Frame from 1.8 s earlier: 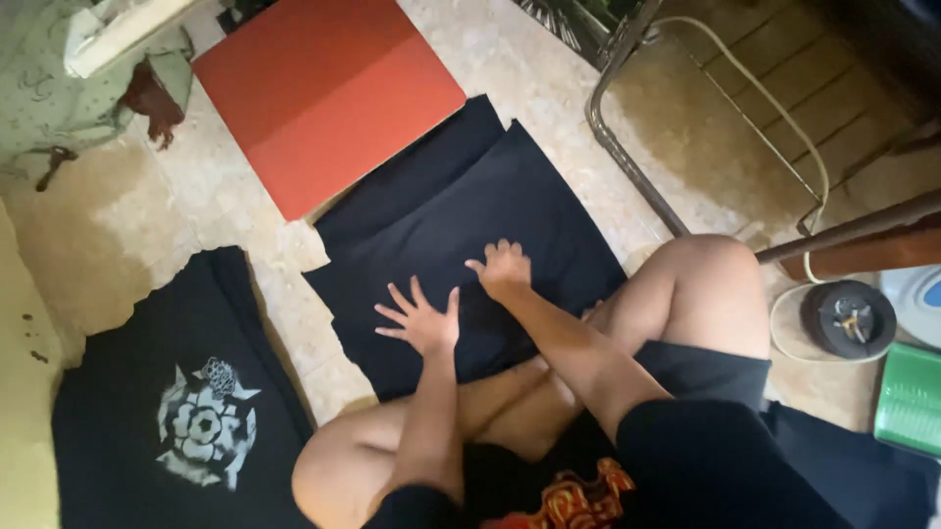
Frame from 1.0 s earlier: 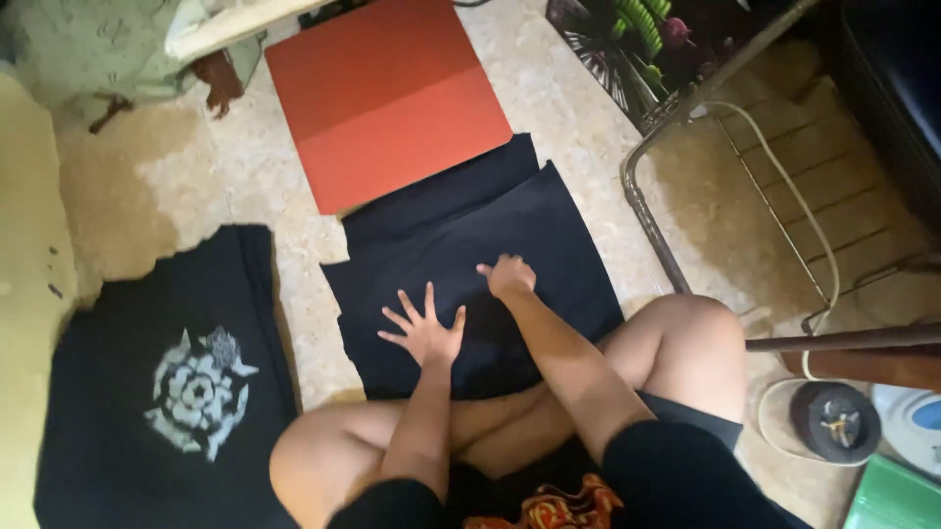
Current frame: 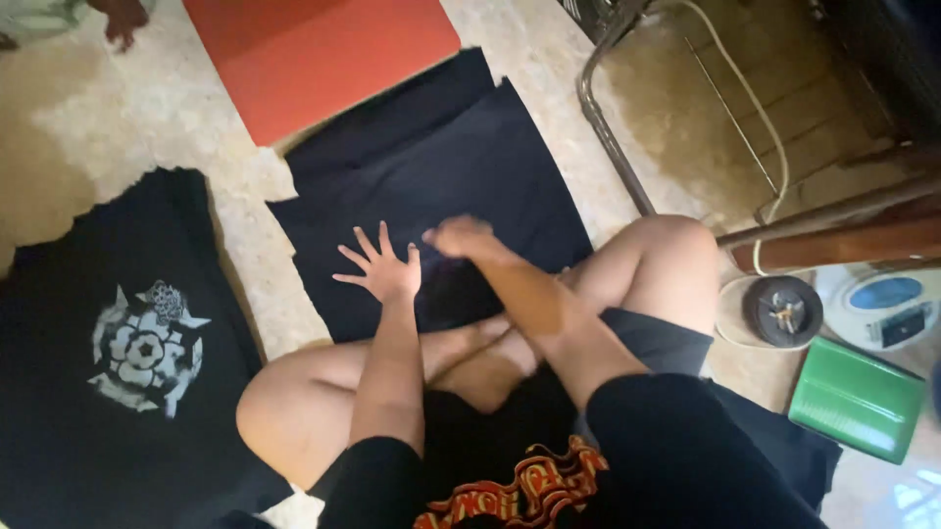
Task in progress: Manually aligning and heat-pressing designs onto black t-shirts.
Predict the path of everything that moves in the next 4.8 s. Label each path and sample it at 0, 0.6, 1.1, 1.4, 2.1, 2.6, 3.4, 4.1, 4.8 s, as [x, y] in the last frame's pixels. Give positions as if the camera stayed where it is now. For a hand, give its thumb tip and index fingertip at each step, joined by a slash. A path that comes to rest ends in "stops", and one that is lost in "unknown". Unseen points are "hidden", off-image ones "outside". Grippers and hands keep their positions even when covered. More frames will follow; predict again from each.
left hand: [410, 250]/[380, 229] [411, 248]/[375, 229] [414, 248]/[380, 231] [416, 247]/[381, 229] [437, 261]/[412, 234] [425, 251]/[390, 229] [412, 248]/[366, 227] [393, 239]/[363, 218] [415, 231]/[394, 203]
right hand: [431, 236]/[450, 240] [480, 191]/[520, 187] [413, 209]/[434, 213] [463, 200]/[478, 200] [452, 237]/[450, 205] [478, 206]/[493, 174] [385, 217]/[383, 182] [459, 156]/[474, 127] [440, 211]/[437, 179]

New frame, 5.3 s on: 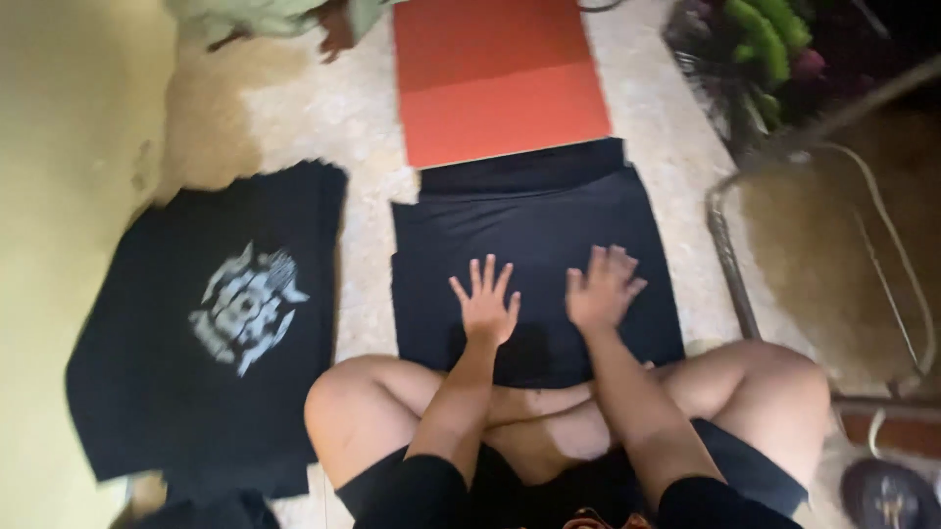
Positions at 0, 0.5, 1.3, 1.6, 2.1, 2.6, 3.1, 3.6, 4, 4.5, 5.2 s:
left hand: [517, 290]/[509, 261] [501, 288]/[482, 261] [506, 296]/[484, 271] [467, 289]/[449, 266] [504, 301]/[492, 269] [509, 299]/[498, 268] [507, 297]/[496, 267] [503, 298]/[492, 268] [503, 293]/[492, 266] [509, 287]/[488, 261] [508, 277]/[484, 250]
right hand: [569, 267]/[595, 244] [563, 276]/[573, 253] [547, 287]/[561, 263] [567, 272]/[592, 250] [535, 247]/[549, 222] [520, 236]/[529, 203] [501, 239]/[516, 202] [509, 264]/[503, 235] [571, 233]/[591, 211] [529, 264]/[544, 237] [523, 282]/[545, 246]

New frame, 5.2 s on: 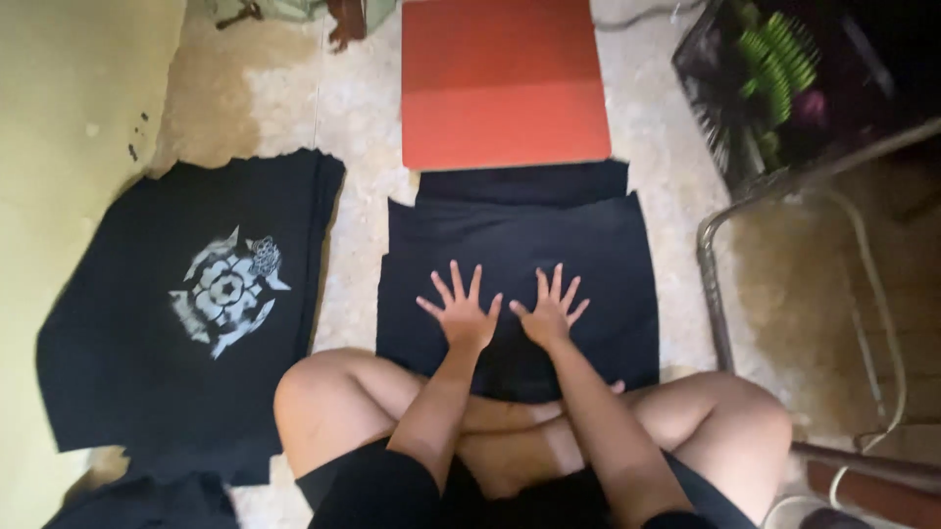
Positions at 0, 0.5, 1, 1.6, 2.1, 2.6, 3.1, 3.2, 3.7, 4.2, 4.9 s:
left hand: [499, 299]/[478, 269] [494, 298]/[475, 269] [494, 299]/[475, 270] [501, 301]/[480, 270] [503, 304]/[480, 271] [496, 302]/[479, 270] [495, 302]/[481, 269] [495, 302]/[480, 269] [493, 305]/[478, 271] [491, 302]/[478, 268] [480, 291]/[469, 260]
right hand: [513, 305]/[540, 271] [504, 335]/[520, 292] [508, 358]/[519, 317] [513, 330]/[522, 272] [540, 304]/[552, 253] [510, 313]/[513, 256] [500, 298]/[496, 248] [502, 289]/[503, 249] [521, 319]/[544, 307] [493, 372]/[514, 345] [491, 335]/[506, 319]

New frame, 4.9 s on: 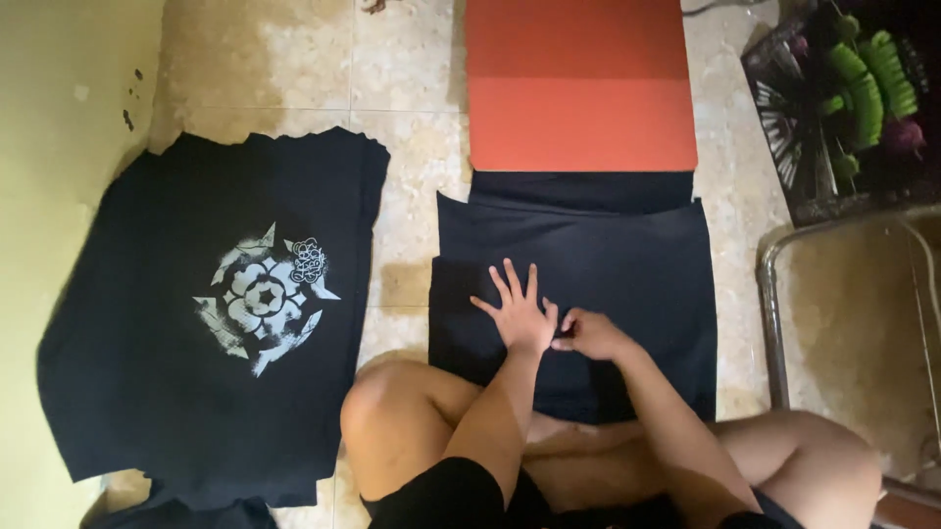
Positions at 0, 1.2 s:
left hand: [546, 301]/[533, 265] [557, 312]/[547, 283]
right hand: [555, 347]/[567, 329] [586, 334]/[597, 317]

